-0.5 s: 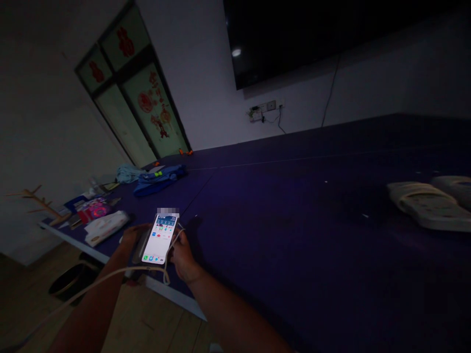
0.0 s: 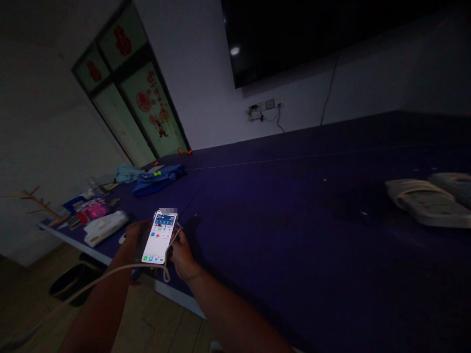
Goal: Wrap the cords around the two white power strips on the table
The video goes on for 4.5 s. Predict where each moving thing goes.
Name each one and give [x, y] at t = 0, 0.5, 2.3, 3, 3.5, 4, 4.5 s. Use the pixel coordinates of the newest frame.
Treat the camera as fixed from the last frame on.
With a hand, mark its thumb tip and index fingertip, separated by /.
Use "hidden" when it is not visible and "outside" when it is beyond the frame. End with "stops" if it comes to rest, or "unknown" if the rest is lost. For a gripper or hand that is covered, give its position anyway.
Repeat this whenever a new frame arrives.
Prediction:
right hand: [167, 235]/[169, 230] [167, 236]/[169, 231] [171, 233]/[170, 229] [161, 242]/[167, 229] [155, 251]/[166, 229] [168, 234]/[167, 230] [168, 235]/[168, 231]

